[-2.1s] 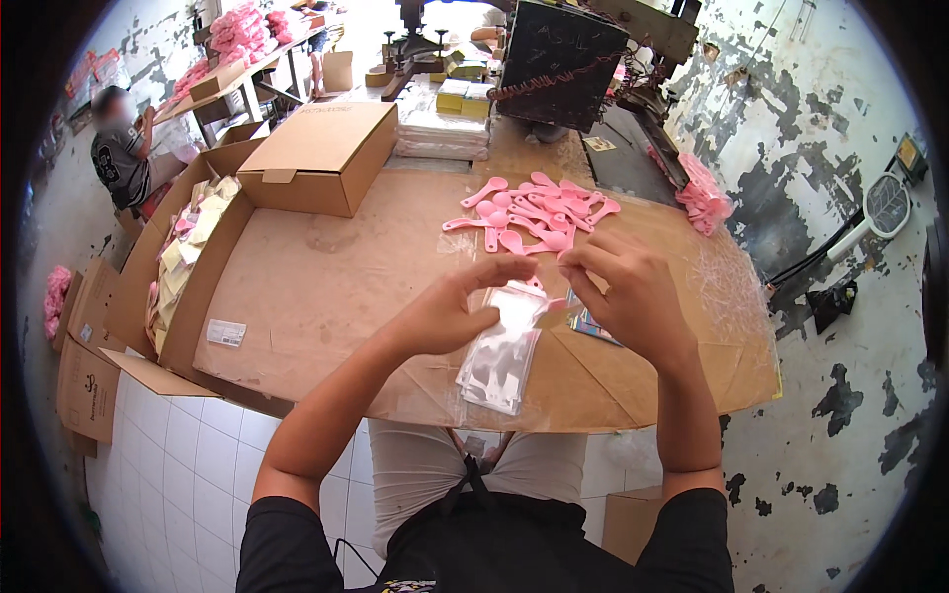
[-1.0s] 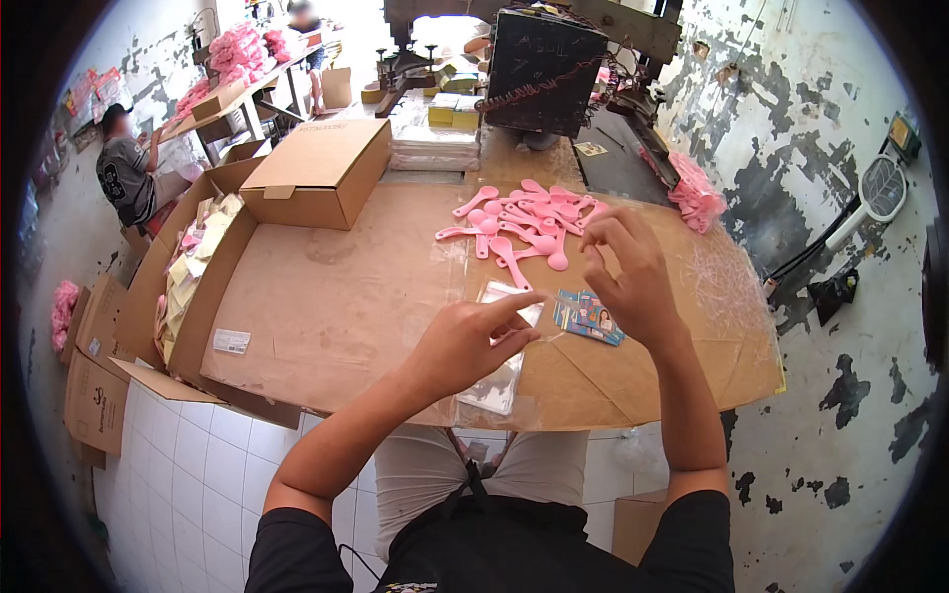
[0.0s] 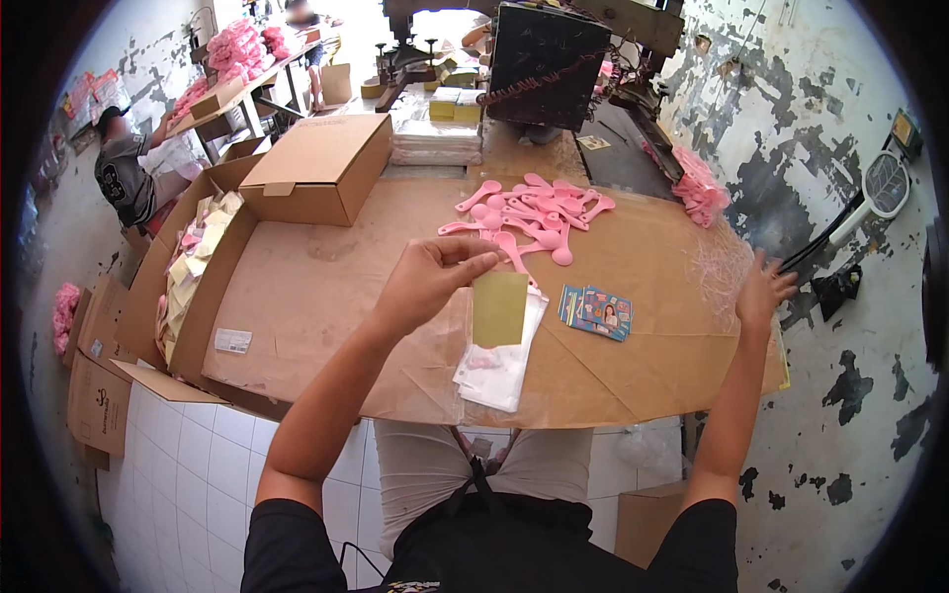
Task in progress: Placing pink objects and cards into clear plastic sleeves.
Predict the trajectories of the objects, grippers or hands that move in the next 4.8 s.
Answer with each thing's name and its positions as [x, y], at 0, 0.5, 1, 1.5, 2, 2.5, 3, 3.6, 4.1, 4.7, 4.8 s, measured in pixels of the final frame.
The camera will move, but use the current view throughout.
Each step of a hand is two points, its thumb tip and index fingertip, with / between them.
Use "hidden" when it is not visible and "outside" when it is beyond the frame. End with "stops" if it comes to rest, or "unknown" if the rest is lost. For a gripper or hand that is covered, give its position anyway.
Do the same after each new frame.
clear sleeve packed with card and pink spoon: [500, 311] [514, 316] [517, 314] [520, 318] [517, 317] [513, 309] [361, 291] hidden hidden hidden hidden
clear plastic sleeve: [497, 363] [497, 363] [497, 363] [497, 363] [497, 363] [497, 363] [497, 363] [497, 344] [490, 271] [510, 307] [509, 308]
left hand: [493, 261]/[497, 253] [508, 272]/[514, 276] [497, 276]/[507, 274] [499, 287]/[508, 280] [490, 281]/[504, 277] [491, 279]/[500, 265] [330, 284]/[335, 274] [478, 290]/[469, 280] [464, 261]/[478, 244] [502, 293]/[511, 276] [507, 292]/[515, 274]
right hand: [721, 263]/[717, 254] [540, 300]/[536, 273] [538, 282]/[531, 273] [541, 283]/[530, 278] [547, 285]/[532, 283] [531, 305]/[523, 269] [526, 312]/[523, 293] [516, 324]/[518, 316] [544, 308]/[545, 300] [611, 287]/[613, 280] [609, 288]/[612, 282]

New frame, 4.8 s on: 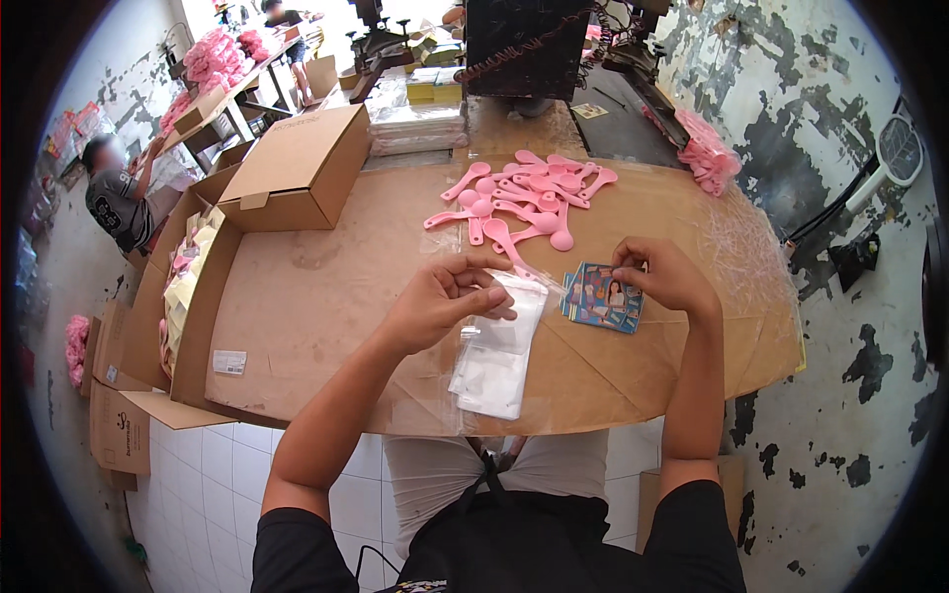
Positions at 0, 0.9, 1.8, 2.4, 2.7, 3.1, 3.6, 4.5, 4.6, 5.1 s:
clear plastic sleeve: [501, 311] [493, 307] [481, 294] [488, 303] [489, 315] [506, 326] [473, 370] [497, 356] [494, 355] [491, 332]
blue picture card with yellow back: [609, 292] [528, 293] [484, 299] [488, 307] [488, 319] [509, 329] [488, 356] [513, 349] [510, 350] [508, 327]
pink plastic spoon: [504, 242] [504, 242] [512, 239] [543, 269] [540, 300] [526, 326] [494, 347] [501, 384] [496, 386] [500, 360]
left hand: [500, 290]/[510, 268] [511, 298]/[506, 262] [491, 275]/[486, 242] [499, 290]/[501, 261] [504, 306]/[510, 276] [525, 322]/[530, 299] [515, 311]/[532, 289] [520, 300]/[527, 261] [518, 302]/[521, 258] [507, 288]/[512, 250]
right hand: [618, 272]/[620, 266] [545, 285]/[542, 253] [534, 261]/[531, 250] [572, 275]/[564, 269] [571, 294]/[557, 287] [543, 291]/[512, 270] [537, 321]/[525, 305] [547, 262]/[545, 244] [536, 276]/[533, 256] [669, 242]/[665, 250]

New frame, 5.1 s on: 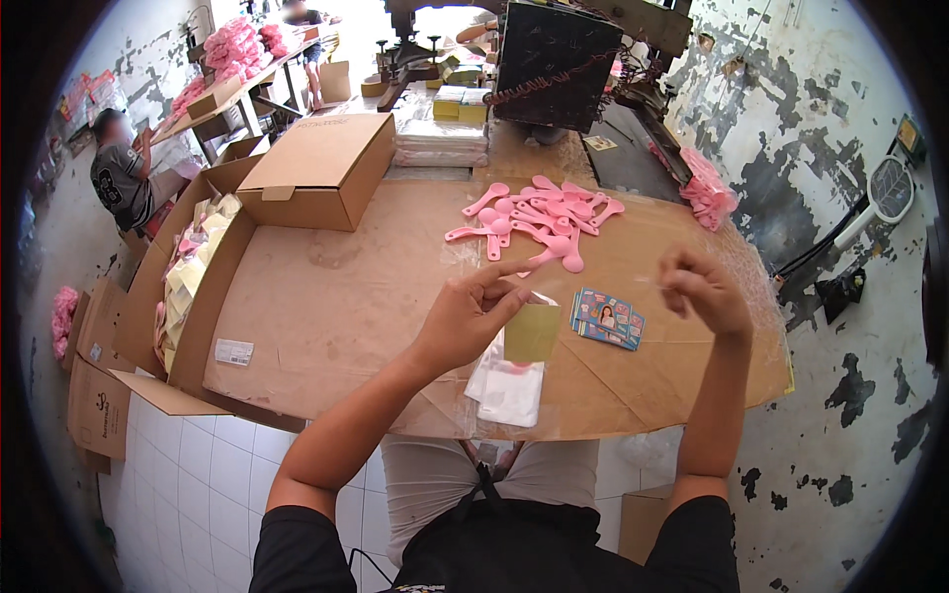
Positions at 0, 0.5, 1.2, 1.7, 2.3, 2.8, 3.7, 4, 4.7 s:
clear plastic sleeve: [529, 332] [530, 342] [545, 334] [543, 340] [428, 351] hidden hidden hidden hidden
blue picture card with yellow back: [531, 334] [530, 343] [544, 335] [542, 343] [428, 349] hidden hidden hidden hidden
pink plastic spoon: [516, 366] [515, 379] [535, 372] [533, 382] [441, 396] hidden hidden hidden hidden
clear plastic sleeve: [512, 388] [512, 388] [512, 388] [512, 388] [512, 388] [512, 388] [532, 355] [529, 345] [517, 348]
left hand: [526, 301]/[532, 267] [528, 297]/[532, 273] [522, 299]/[533, 291] [525, 311]/[533, 301] [384, 342]/[386, 324] [362, 292]/[361, 278] [493, 296]/[490, 280] [503, 303]/[505, 285] [511, 306]/[516, 305]
right hand: [670, 268]/[666, 275] [629, 309]/[629, 277] [576, 305]/[566, 294] [572, 321]/[566, 311] [577, 323]/[571, 300] [710, 296]/[698, 288] [732, 261]/[735, 241] [741, 273]/[741, 259] [618, 312]/[620, 289]

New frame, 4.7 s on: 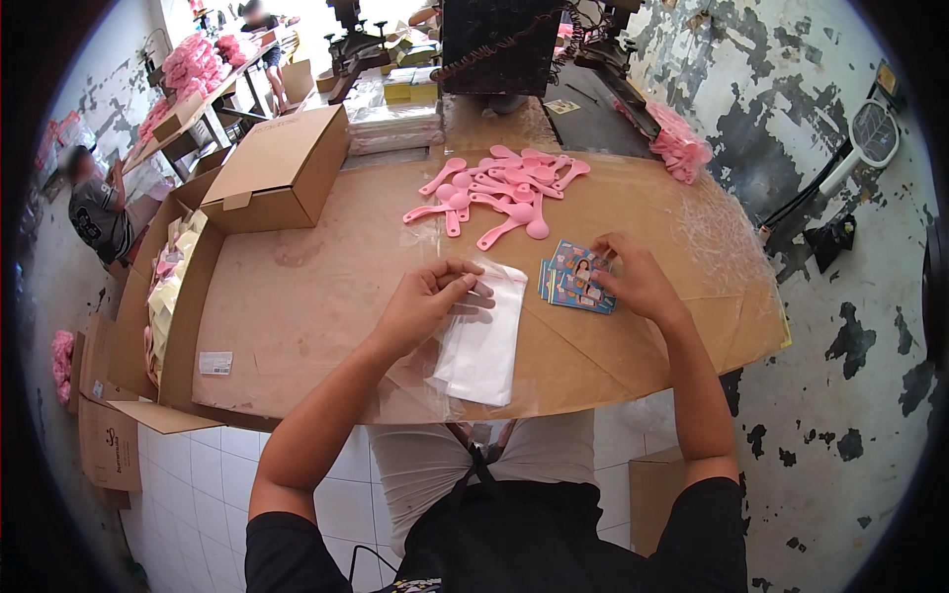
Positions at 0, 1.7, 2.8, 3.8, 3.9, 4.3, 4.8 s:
clear plastic sleeve: [463, 326] [458, 310] [452, 290] [469, 286] [469, 287] [476, 302] [475, 325]
blue picture card with yellow back: [583, 276] [510, 293] [464, 301] [470, 306] [471, 308] [478, 318] [490, 331]
pink plastic spoon: hidden hidden hidden [531, 255] [529, 246] [529, 279] [487, 324]
pink plastic spoon: [509, 224] [509, 224] [509, 239] [506, 257] stops
left hand: [475, 281]/[482, 279] [489, 296]/[486, 258] [469, 280]/[465, 249] [478, 282]/[477, 255] [482, 285]/[480, 256] [490, 297]/[494, 274] [496, 300]/[504, 278]
right hand: [595, 276]/[595, 252] [526, 269]/[514, 251] [525, 230]/[519, 198] [545, 254]/[536, 240] [544, 250]/[535, 237] [543, 272]/[531, 263] [507, 267]/[466, 243]

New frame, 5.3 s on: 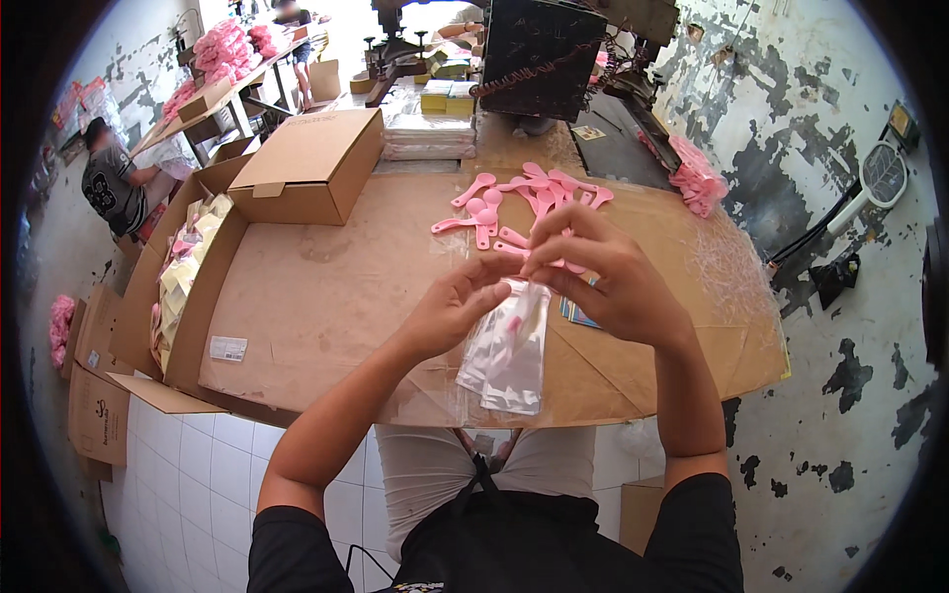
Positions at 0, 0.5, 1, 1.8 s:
clear plastic sleeve: [512, 320] [543, 330] [524, 360] [520, 329]
blue picture card with yellow back: [527, 340] [545, 336] [524, 366] [520, 331]
pink plastic spoon: [513, 325] [515, 363] [516, 400] [510, 368]
left hand: [508, 295]/[519, 266] [532, 314]/[532, 275] [536, 328]/[535, 278] [511, 285]/[516, 269]
right hand: [541, 275]/[536, 267] [570, 255]/[568, 236] [555, 294]/[555, 272] [702, 245]/[700, 213]

